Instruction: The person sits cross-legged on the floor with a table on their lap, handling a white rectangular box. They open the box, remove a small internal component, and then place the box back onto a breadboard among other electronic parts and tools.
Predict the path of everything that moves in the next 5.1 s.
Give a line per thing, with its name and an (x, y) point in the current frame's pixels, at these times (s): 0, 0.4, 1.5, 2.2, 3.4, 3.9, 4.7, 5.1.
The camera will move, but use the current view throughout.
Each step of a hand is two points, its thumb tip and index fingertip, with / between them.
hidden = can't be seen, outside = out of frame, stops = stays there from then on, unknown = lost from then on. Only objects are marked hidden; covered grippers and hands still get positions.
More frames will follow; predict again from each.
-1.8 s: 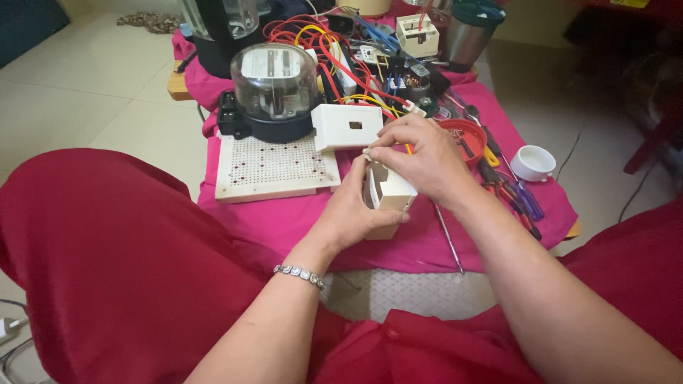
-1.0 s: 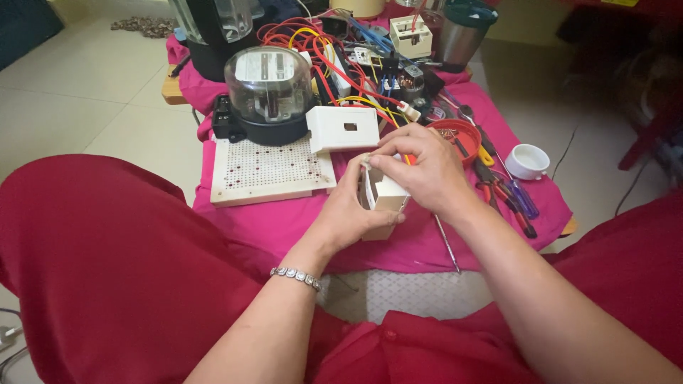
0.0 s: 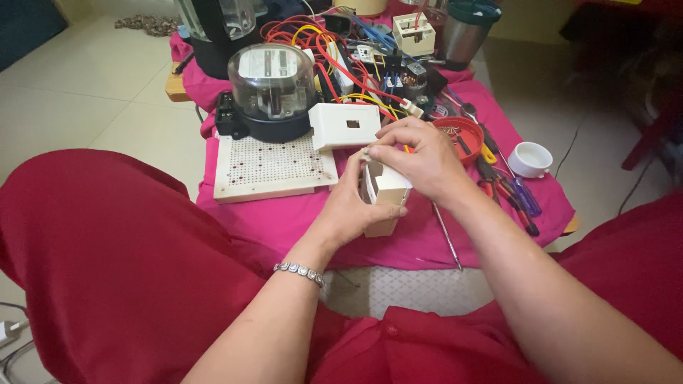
white plastic switch box: (385, 193) (386, 194) (331, 156) (264, 145) (262, 153) stops
white plastic switch box: (346, 126) (346, 126) (346, 126) (346, 126) (355, 124) (373, 154) (396, 190) (374, 192)
small grey cleaning wad: (365, 153) (366, 160) (434, 147) (422, 161) (429, 159) (435, 150) (419, 160) (373, 174)
left hand: (407, 215)/(378, 153) (408, 216)/(380, 153) (291, 132)/(320, 139) (269, 128)/(231, 155) (343, 155)/(329, 101) (358, 181)/(358, 128) (396, 215)/(362, 163) (390, 217)/(371, 186)
right hand: (374, 152)/(377, 153) (375, 159)/(378, 158) (442, 147)/(440, 147) (426, 157)/(425, 158) (434, 156)/(431, 157) (442, 149)/(441, 151) (426, 164)/(428, 158) (378, 177)/(383, 176)

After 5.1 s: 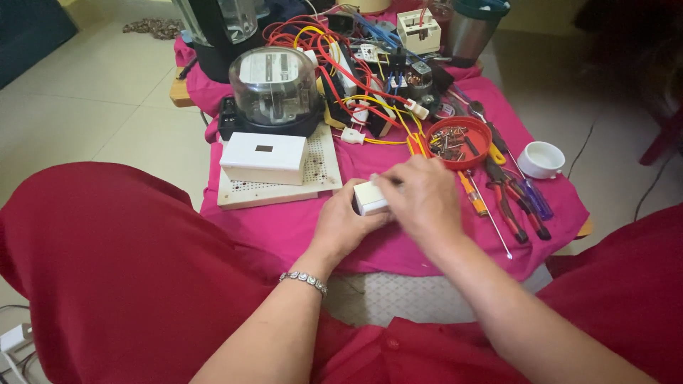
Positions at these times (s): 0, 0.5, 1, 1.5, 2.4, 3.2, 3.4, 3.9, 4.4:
white plastic switch box: (376, 197) (393, 196) (392, 195) (426, 182) (388, 195) stops
small grey cleaning wad: (375, 178) (412, 166) (409, 165) (405, 173) (399, 186) (423, 183) (404, 189) (409, 187) (425, 182)
right hand: (380, 181)/(386, 180) (415, 169)/(423, 171) (413, 167)/(420, 170) (354, 190)/(359, 188) (403, 187)/(409, 189) (428, 184)/(434, 186) (408, 190)/(412, 191) (413, 192)/(417, 190) (430, 190)/(428, 181)

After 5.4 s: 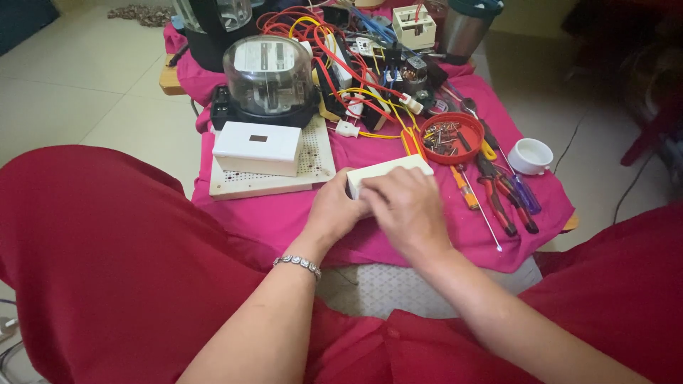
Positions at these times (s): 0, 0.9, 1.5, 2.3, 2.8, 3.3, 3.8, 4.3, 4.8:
white plastic switch box: (386, 173) (383, 184) (384, 186) (388, 187) (389, 187) (388, 186) (389, 185) (381, 187) (389, 186)
left hand: (376, 200)/(364, 179) (386, 210)/(363, 179) stops
right hand: (365, 192)/(364, 188) (398, 156)/(402, 154) (397, 156)/(399, 157) (407, 158)/(409, 157) (419, 157)/(420, 156) (417, 159)/(417, 155) (420, 161)/(421, 156) (394, 170)/(395, 168) (417, 157)/(418, 155)

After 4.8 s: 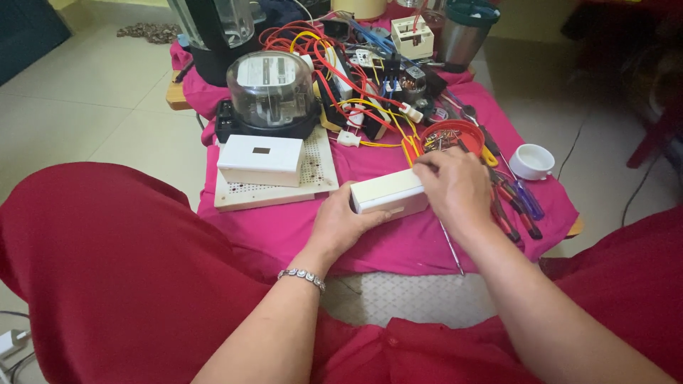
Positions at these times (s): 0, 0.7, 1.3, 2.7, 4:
white plastic switch box: (391, 196) (390, 195) (386, 193) (354, 192) (382, 195)
left hand: (390, 221)/(366, 192) (391, 220)/(366, 191) (389, 192)/(359, 173) (390, 209)/(356, 174) (387, 211)/(351, 177)
right hand: (417, 167)/(418, 166) (423, 187)/(422, 182) (431, 178)/(432, 169) (354, 187)/(352, 181) (408, 188)/(409, 184)

